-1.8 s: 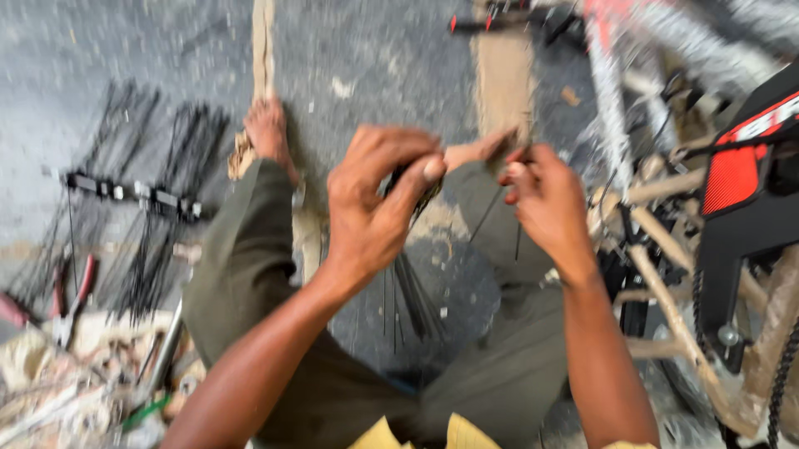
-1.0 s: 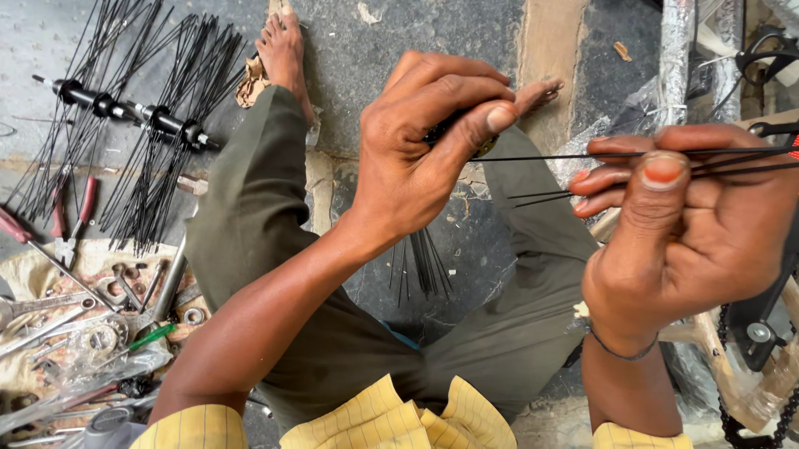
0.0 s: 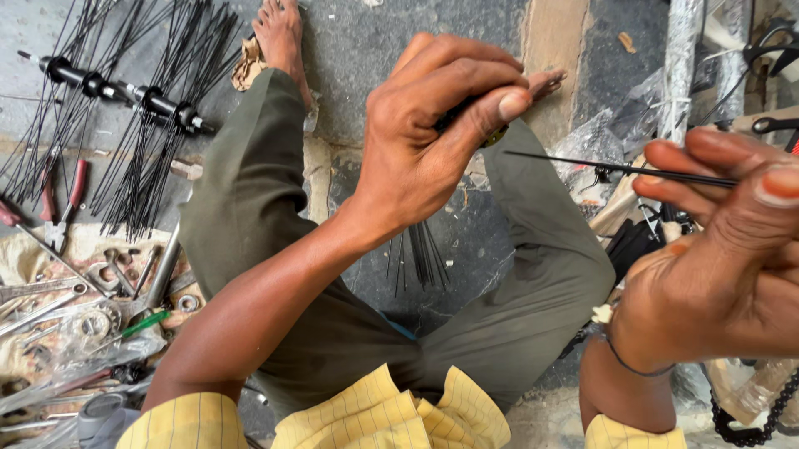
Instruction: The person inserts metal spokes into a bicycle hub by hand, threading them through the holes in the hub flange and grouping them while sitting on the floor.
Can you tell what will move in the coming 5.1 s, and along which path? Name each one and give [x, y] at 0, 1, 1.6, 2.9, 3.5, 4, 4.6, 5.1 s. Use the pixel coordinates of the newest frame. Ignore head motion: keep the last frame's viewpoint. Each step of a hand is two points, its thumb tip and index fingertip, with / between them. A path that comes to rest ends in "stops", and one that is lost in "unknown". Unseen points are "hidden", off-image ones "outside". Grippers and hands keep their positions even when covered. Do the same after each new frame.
black bicycle hub: [474, 125] [443, 134] [473, 161] [422, 179] [431, 183] [412, 163] [398, 214] [385, 260]
small bunch of black spokes: [674, 176] [665, 163] [368, 256] hidden hidden hidden hidden hidden
left hand: [518, 104]/[512, 95] [491, 103]/[487, 94] [502, 146]/[505, 127] [443, 154]/[447, 143] [454, 156]/[456, 139] [426, 92]/[429, 96] [489, 204]/[481, 190] [280, 73]/[354, 136]
right hand: [727, 150]/[693, 152] [597, 164]/[588, 133] [363, 239]/[373, 242] [411, 177]/[467, 149] [395, 198]/[435, 164] [642, 300]/[663, 243] [565, 232]/[574, 222] [405, 270]/[392, 228]

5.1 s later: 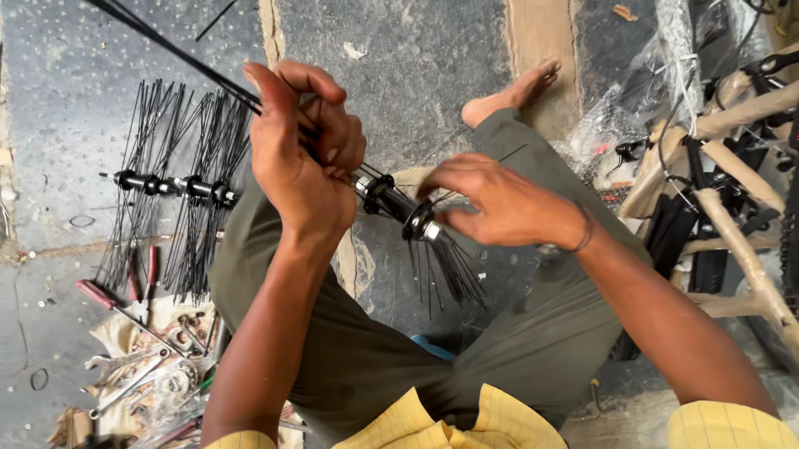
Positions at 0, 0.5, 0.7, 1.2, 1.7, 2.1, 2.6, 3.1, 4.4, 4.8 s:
black bicycle hub: [395, 205] [402, 185] [405, 196] [401, 164] [366, 161] [376, 165] [379, 153] [389, 158] [358, 158] [382, 188]
large bunch of black spokes: [454, 268] [454, 268] [454, 268] [454, 268] [454, 268] [454, 268] [454, 268] [454, 268] [455, 182] [529, 176]
left hand: [244, 78]/[331, 106] [292, 58]/[370, 111] [358, 86]/[407, 114] [303, 51]/[344, 90] [291, 49]/[324, 83] [297, 38]/[334, 80] [318, 31]/[346, 77] [331, 43]/[365, 71] [256, 54]/[295, 98] [266, 49]/[309, 107]
right hand: [453, 218]/[428, 182] [507, 107]/[494, 95] [469, 78]/[463, 48] [425, 207]/[440, 194] [426, 203]/[433, 199] [395, 188]/[406, 176] [443, 252]/[439, 231] unknown

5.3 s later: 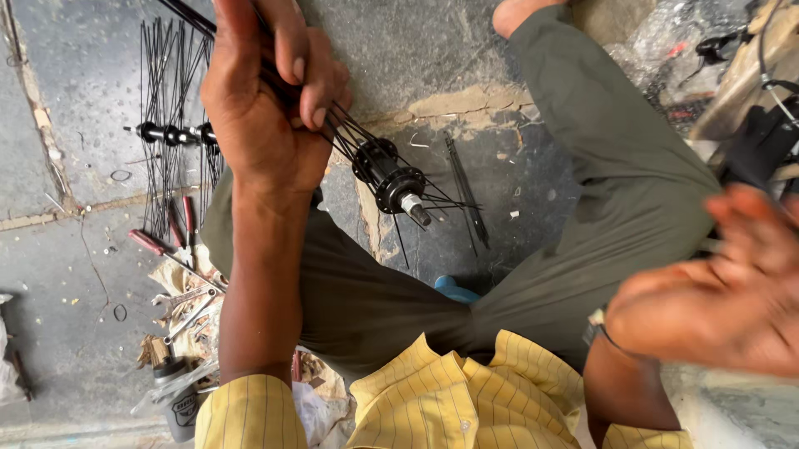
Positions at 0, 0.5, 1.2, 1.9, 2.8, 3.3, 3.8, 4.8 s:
black bicycle hub: [388, 177] [389, 169] [369, 191] [365, 187] [361, 183] [377, 165] [369, 148] [391, 121]
large bunch of black spokes: [562, 198] [578, 289] [500, 304] [622, 221] [648, 263] [461, 137] [377, 119] [599, 87]
left hand: [209, 4]/[289, 81] [201, 15]/[281, 79] [179, 43]/[261, 110] [154, 27]/[234, 95] [139, 24]/[228, 93] [172, 2]/[243, 63] outside/[224, 43] outside/[230, 25]
right hand: [792, 262]/[749, 220] [597, 293]/[601, 271] [472, 264]/[475, 252] [702, 214]/[658, 186] [741, 243]/[700, 199] [438, 121]/[396, 79] [417, 69]/[378, 64] outside/[742, 14]

